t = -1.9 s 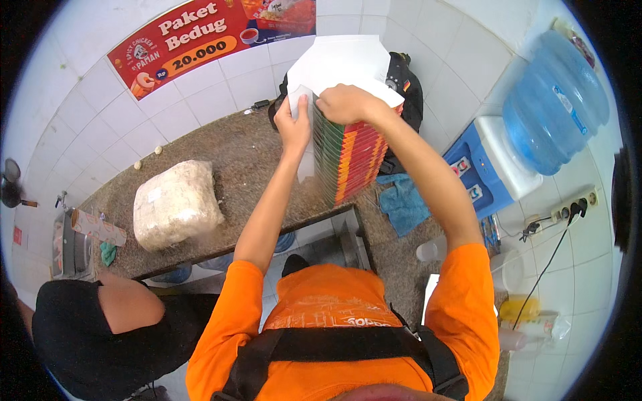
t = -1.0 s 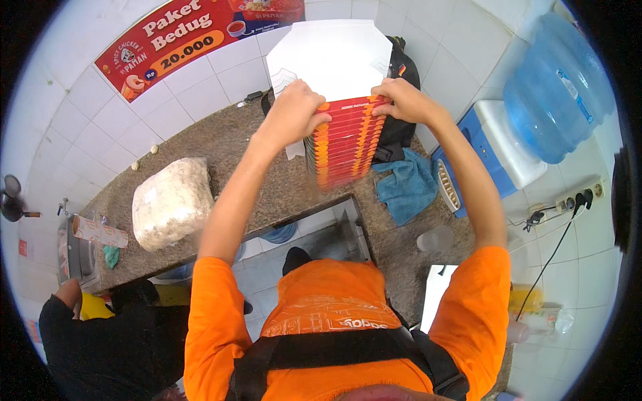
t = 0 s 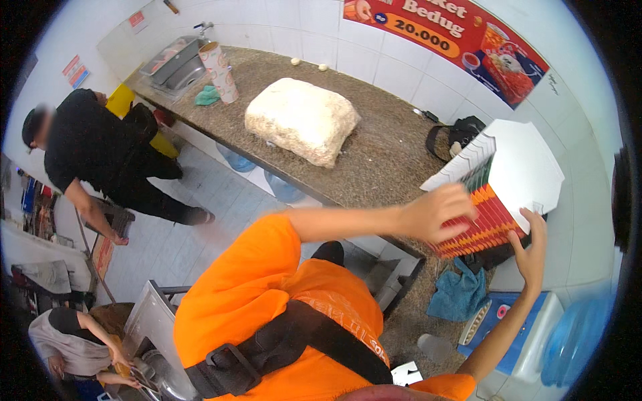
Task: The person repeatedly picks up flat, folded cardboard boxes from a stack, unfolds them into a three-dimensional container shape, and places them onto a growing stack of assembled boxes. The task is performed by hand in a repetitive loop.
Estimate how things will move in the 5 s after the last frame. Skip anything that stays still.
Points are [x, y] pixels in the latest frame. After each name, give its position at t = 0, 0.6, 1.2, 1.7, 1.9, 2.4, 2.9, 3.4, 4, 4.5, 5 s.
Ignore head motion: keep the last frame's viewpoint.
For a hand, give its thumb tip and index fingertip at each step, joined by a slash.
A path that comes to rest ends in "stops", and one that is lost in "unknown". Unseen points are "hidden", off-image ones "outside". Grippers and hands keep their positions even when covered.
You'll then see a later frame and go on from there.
red, green and white cardboard box: hidden hidden outside outside outside outside outside [397, 306] [366, 297] [367, 289] [369, 223]
left hand: [464, 231]/[469, 219] [343, 274]/[339, 264] [326, 259]/[326, 258] [328, 253]/[325, 253] [326, 252]/[324, 252] [329, 259]/[326, 255] [365, 286]/[378, 276] [368, 287]/[369, 283] [352, 297]/[347, 302] [370, 284]/[365, 280] [344, 251]/[340, 227]
right hand: [514, 234]/[525, 212] [442, 347]/[457, 312] [388, 387]/[400, 386] [357, 379]/[376, 386] [361, 385]/[373, 390] outside outside [398, 342]/[402, 331] [381, 295]/[375, 299] [374, 291]/[375, 299] [354, 256]/[344, 250]

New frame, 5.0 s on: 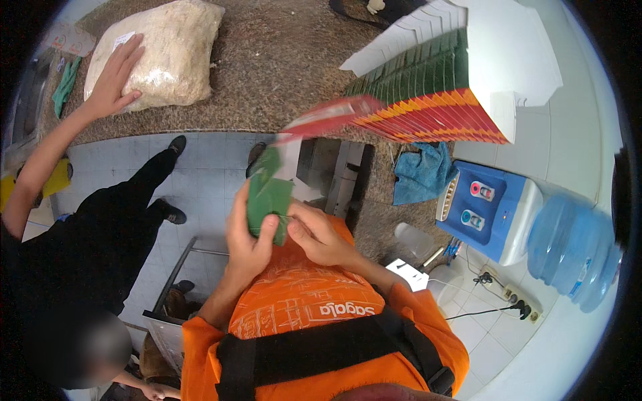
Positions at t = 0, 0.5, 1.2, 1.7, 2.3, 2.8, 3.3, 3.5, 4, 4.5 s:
red, green and white cardboard box: [289, 165] [274, 150] [251, 159] [227, 188] [256, 262] [244, 276] [245, 263] [247, 262] [280, 285] [249, 267]
left hand: [274, 215]/[255, 183] [224, 216]/[199, 189] [212, 211]/[176, 194] [208, 221]/[213, 199] [257, 270]/[234, 243] [290, 271]/[290, 262] [283, 275]/[287, 264] [275, 282]/[283, 275] [287, 281]/[293, 278] [265, 282]/[265, 276]
right hand: [288, 225]/[274, 213] [241, 203]/[237, 178] [221, 217]/[208, 189] [298, 213]/[264, 192] [291, 240]/[285, 248] [282, 267]/[273, 266] [274, 235]/[253, 226] [265, 261]/[239, 254] [272, 283]/[272, 274] [264, 274]/[250, 259]

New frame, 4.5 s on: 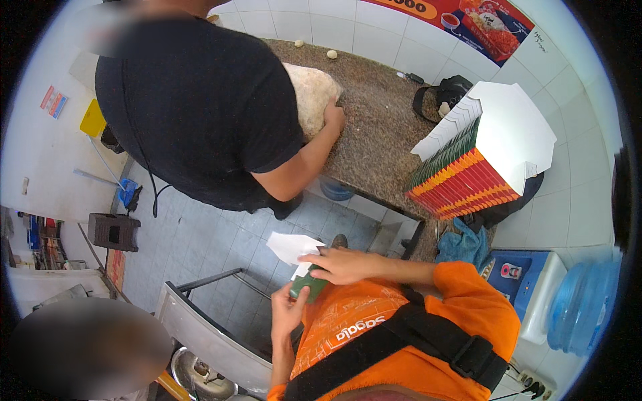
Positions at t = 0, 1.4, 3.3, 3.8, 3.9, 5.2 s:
red, green and white cardboard box: [303, 266] [316, 244] [336, 240] [456, 111] [518, 100] [518, 138]
left hand: [307, 288]/[308, 286] [319, 245]/[289, 220] [294, 255]/[303, 247] [357, 83]/[395, 95] [431, 87]/[443, 82] [478, 110]/[479, 111]
right hand: [312, 274]/[306, 262] [329, 222]/[335, 218] [365, 231]/[368, 238] [462, 200]/[469, 203] [500, 166]/[508, 170] [475, 121]/[486, 134]

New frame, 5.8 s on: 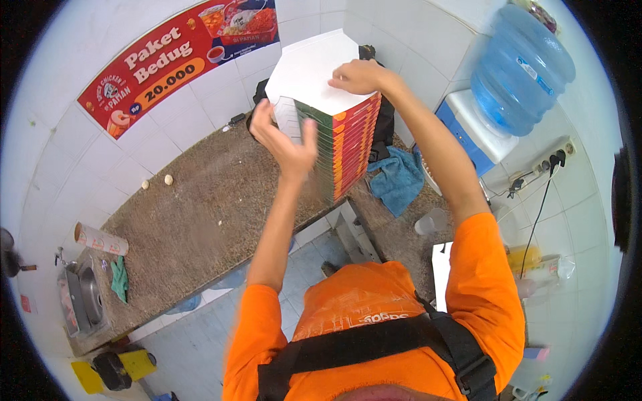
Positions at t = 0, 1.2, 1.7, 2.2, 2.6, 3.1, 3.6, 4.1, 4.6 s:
red, green and white cardboard box: hidden [493, 248] [467, 270] [463, 273] [505, 269] [416, 218] [349, 277] [349, 276] [323, 241]
left hand: [310, 118]/[287, 102] [325, 110]/[325, 87] [344, 260]/[346, 252] [340, 268]/[344, 263] [331, 269]/[333, 265] [390, 258]/[393, 225] [343, 274]/[347, 280] [345, 272]/[349, 280] [305, 246]/[287, 232]
right hand: [330, 82]/[341, 79] [398, 105]/[395, 86] [429, 273]/[442, 257] [441, 274]/[444, 267] [523, 276]/[524, 281] [473, 266]/[471, 262] [357, 275]/[352, 262] [355, 261]/[358, 261] [347, 233]/[347, 239]

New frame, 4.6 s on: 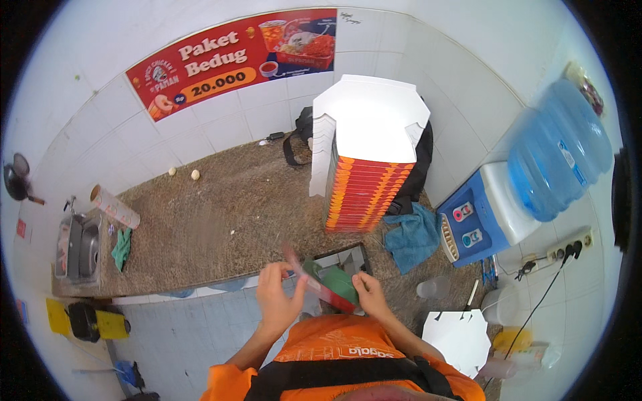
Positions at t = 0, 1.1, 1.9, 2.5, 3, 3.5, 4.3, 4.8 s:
red, green and white cardboard box: [326, 283] [314, 265] [317, 295] [326, 289] [339, 294] [328, 299] [325, 324] [324, 325]
left hand: [307, 283]/[295, 265] [289, 311]/[274, 287] [291, 296]/[276, 272] [288, 291]/[289, 289] [316, 334]/[318, 329] [311, 327]/[310, 333] [331, 329]/[329, 337] [329, 324]/[324, 333]
right hand: [351, 281]/[350, 286] [307, 281]/[304, 270] [309, 300]/[305, 290] [357, 312]/[354, 307] [341, 322]/[347, 315] [359, 308]/[358, 304] [333, 311]/[334, 311] [332, 316]/[333, 314]

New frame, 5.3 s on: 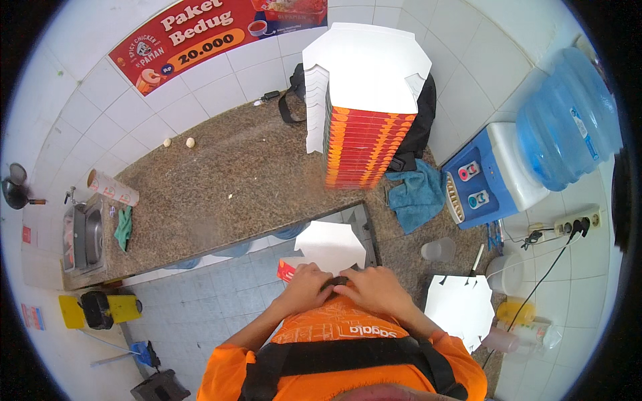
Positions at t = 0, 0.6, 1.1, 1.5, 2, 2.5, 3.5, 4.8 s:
red, green and white cardboard box: [323, 256] [353, 248] [352, 243] [336, 230] [309, 247] [336, 273] [366, 42] [367, 65]
left hand: [332, 289]/[331, 280] [340, 252]/[321, 220] [336, 251]/[327, 214] [333, 256]/[315, 226] [285, 264]/[281, 250] [305, 282]/[311, 261] [318, 92]/[323, 80] [315, 91]/[301, 77]
right hand: [337, 286]/[343, 275] [347, 244]/[336, 241] [357, 243]/[367, 243] [346, 232]/[336, 221] [356, 254]/[347, 243] [369, 260]/[358, 243] [394, 101]/[397, 96] [378, 111]/[385, 103]

